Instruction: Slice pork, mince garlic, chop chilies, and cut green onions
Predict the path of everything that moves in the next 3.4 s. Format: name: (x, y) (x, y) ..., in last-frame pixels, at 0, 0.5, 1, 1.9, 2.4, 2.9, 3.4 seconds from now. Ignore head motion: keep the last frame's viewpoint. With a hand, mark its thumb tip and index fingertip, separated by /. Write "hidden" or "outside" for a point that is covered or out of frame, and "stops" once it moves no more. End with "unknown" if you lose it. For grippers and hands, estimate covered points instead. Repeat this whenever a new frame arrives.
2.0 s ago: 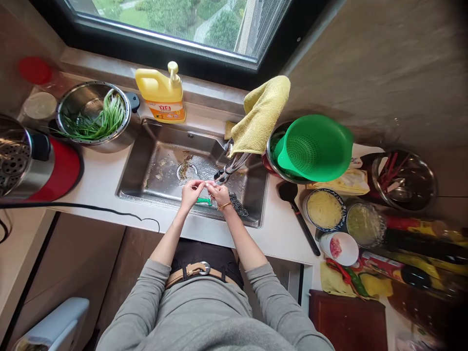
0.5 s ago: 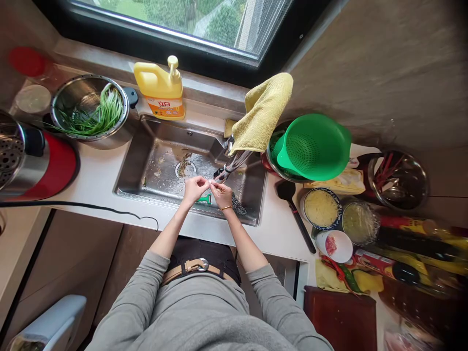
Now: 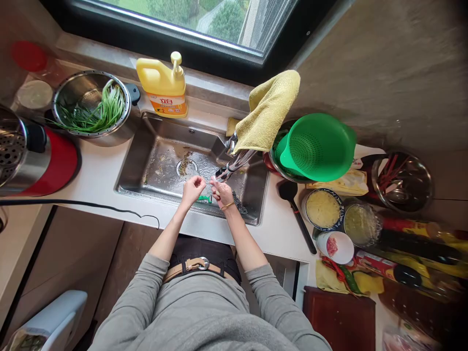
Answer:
left hand: (204, 181)/(204, 185) (208, 184)/(208, 182) (209, 185)/(210, 186) (208, 184)/(210, 185) (209, 182)/(210, 184) (198, 176)/(199, 175) (214, 183)/(215, 182)

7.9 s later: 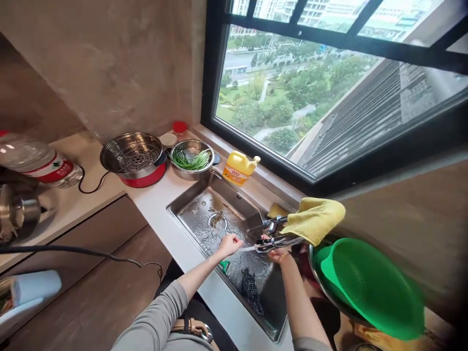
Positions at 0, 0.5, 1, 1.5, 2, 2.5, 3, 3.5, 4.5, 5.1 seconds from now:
left hand: (243, 242)/(240, 246) (231, 247)/(232, 239) (217, 253)/(222, 241) (218, 344)/(227, 343) outside outside outside outside unknown

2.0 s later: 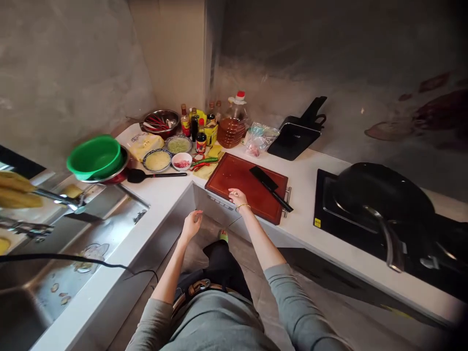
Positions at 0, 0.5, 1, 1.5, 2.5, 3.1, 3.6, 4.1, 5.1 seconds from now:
garlic cloves: (205, 214) (248, 186) (249, 187) (249, 187) (252, 187) (249, 186) stops
black cleaver: (269, 185) (269, 185) (270, 185) (276, 182) (261, 187) (259, 193) (257, 189) stops
left hand: (200, 216)/(204, 213) (230, 193)/(233, 191) (250, 189)/(249, 183) (247, 190)/(246, 184) (257, 186)/(250, 186) (251, 188)/(248, 187) stops
right hand: (230, 196)/(229, 191) (252, 189)/(250, 182) (275, 196)/(280, 190) (287, 188)/(291, 196) (271, 194)/(270, 203) (268, 194)/(270, 202) stops

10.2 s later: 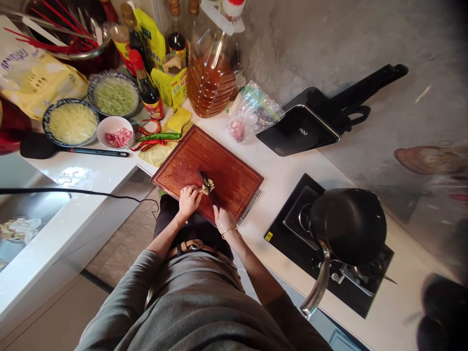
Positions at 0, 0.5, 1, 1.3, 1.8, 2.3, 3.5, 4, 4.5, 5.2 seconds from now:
black cleaver: (208, 188) (208, 186) (209, 186) (208, 188) (209, 185) (211, 186) (207, 186) (208, 186) (215, 178) (216, 179)
left hand: (201, 193)/(201, 190) (201, 193)/(200, 189) (200, 191)/(200, 191) (200, 191)/(199, 188) (198, 194)/(195, 190) (204, 187)/(202, 186) (201, 189)/(199, 187) (203, 189)/(201, 190) (203, 184)/(203, 181) (208, 181)/(207, 179)
right hand: (213, 206)/(215, 214) (216, 206)/(217, 211) (216, 205)/(216, 210) (216, 205)/(217, 210) (216, 204)/(216, 209) (217, 205)/(219, 211) (214, 205)/(216, 211) (213, 204)/(213, 209) (221, 197)/(223, 204) (222, 196)/(222, 204)

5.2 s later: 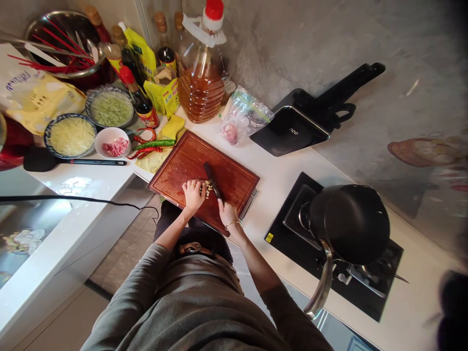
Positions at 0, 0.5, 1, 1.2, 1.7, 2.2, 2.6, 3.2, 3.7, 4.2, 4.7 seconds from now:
black cleaver: (213, 182) (209, 183) (205, 185) (206, 186) (213, 181) (212, 183) (209, 185) (202, 185) (211, 184) (216, 183) (223, 190)
left hand: (205, 185)/(204, 183) (196, 186)/(196, 183) (192, 186)/(192, 182) (192, 187)/(192, 182) (193, 187)/(192, 181) (193, 187)/(192, 181) (192, 187)/(192, 180) (189, 187)/(186, 178) (189, 186)/(187, 177) (190, 186)/(188, 177) (216, 207)/(219, 194)
right hand: (219, 199)/(220, 207) (216, 201)/(218, 209) (214, 204)/(217, 211) (213, 204)/(216, 211) (220, 199)/(222, 206) (218, 200)/(220, 206) (215, 202)/(217, 209) (209, 202)/(212, 208) (219, 201)/(221, 207) (223, 199)/(223, 207) (227, 196)/(228, 211)

